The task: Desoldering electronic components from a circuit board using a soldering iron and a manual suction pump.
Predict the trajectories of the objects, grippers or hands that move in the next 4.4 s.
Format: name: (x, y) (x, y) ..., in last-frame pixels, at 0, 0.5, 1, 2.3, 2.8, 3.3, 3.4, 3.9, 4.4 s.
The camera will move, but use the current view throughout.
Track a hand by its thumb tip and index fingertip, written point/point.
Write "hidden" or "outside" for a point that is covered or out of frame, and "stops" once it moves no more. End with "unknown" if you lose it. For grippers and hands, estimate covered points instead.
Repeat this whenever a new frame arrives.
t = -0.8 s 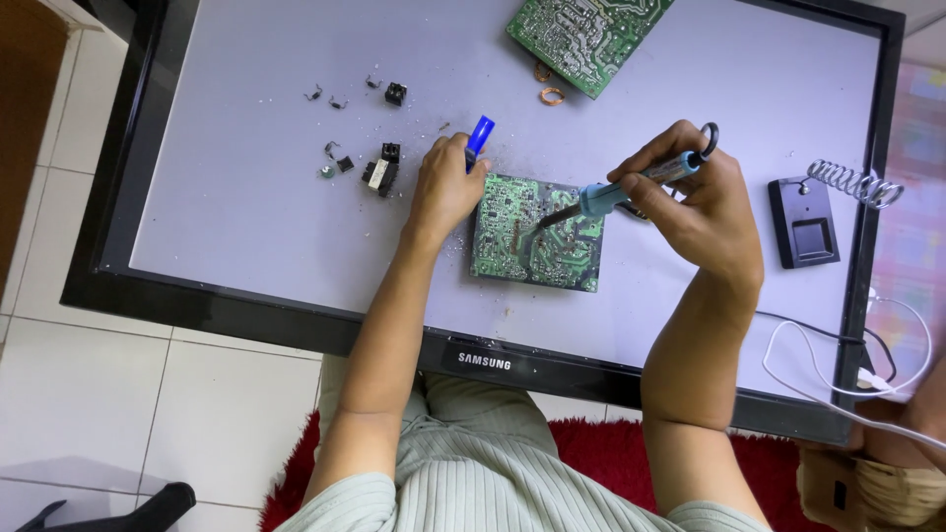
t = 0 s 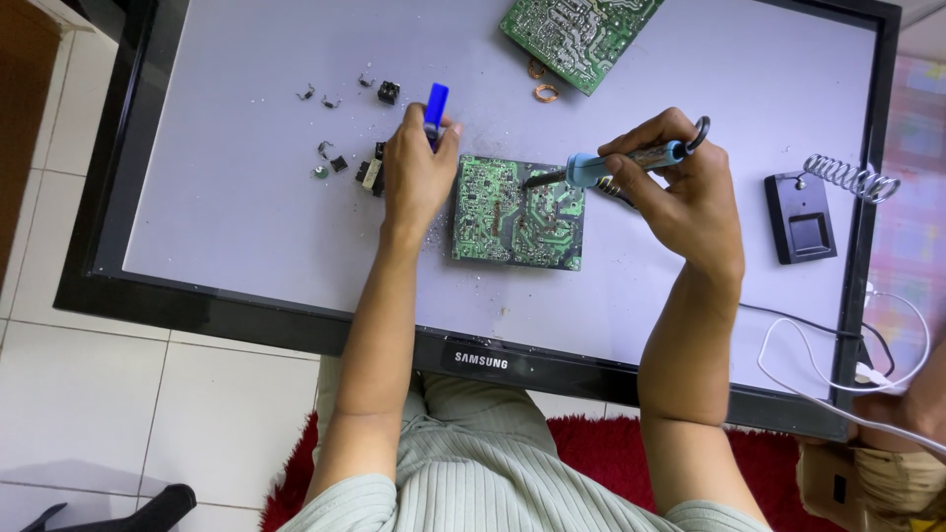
light blue soldering iron: (609, 166) (608, 160) (602, 155) (594, 156) (581, 164) (574, 166) (571, 167) (571, 175) (600, 161)
blue and silver desoldering pump: (432, 127) (420, 137) (414, 141) (409, 137) (394, 137) (420, 137) (424, 137) (439, 138) (459, 145)
left hand: (453, 126)/(445, 127) (409, 104)/(441, 127) (416, 111)/(435, 131) (424, 122)/(425, 111) (412, 123)/(393, 110) (449, 133)/(422, 109) (453, 134)/(428, 113) (464, 134)/(446, 118) (486, 145)/(469, 127)
right hand: (607, 162)/(619, 151) (610, 146)/(623, 145) (601, 139)/(619, 142) (608, 128)/(627, 133) (584, 143)/(599, 147) (576, 148)/(579, 151) (570, 150)/(573, 156) (567, 168)/(570, 161) (603, 136)/(620, 136)

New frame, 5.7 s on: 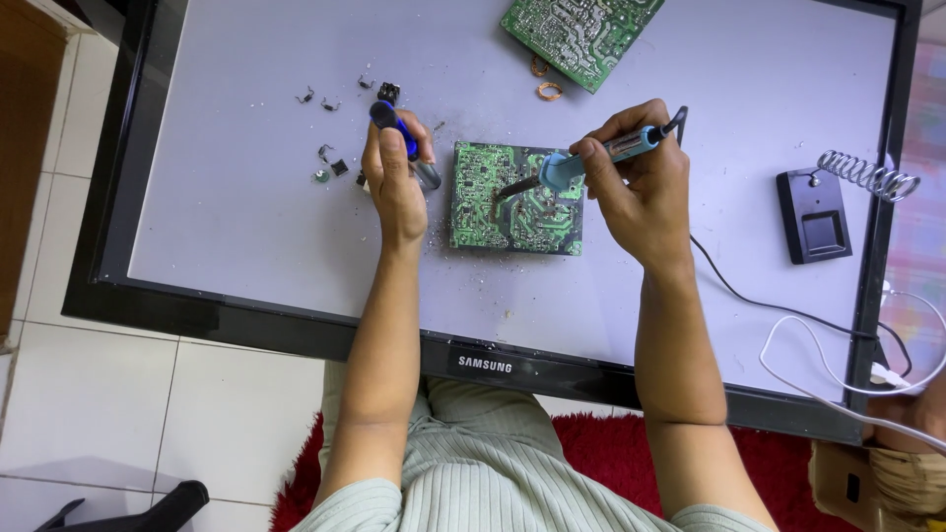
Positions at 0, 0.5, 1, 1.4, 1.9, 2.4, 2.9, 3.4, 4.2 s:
light blue soldering iron: (584, 161) (583, 164) (585, 162) (589, 158) (601, 152) (625, 152) (606, 163) (606, 180) (630, 210)
blue and silver desoldering pump: (409, 148) (440, 142) (442, 134) (398, 138) (452, 144) (493, 158) (469, 148) (415, 149) (428, 128)
left hand: (390, 136)/(424, 138) (446, 132)/(462, 152) (449, 129)/(468, 124) (429, 133)/(405, 106) (481, 144)/(468, 122) (521, 160)/(513, 151) (496, 146)/(490, 129) (381, 123)/(433, 141) (433, 125)/(455, 118)
right hand: (583, 141)/(603, 141) (587, 139)/(605, 143) (588, 133)/(604, 138) (601, 121)/(619, 133) (614, 105)/(639, 132) (636, 106)/(660, 132) (602, 134)/(623, 143) (599, 156)/(619, 154) (656, 191)/(681, 193)

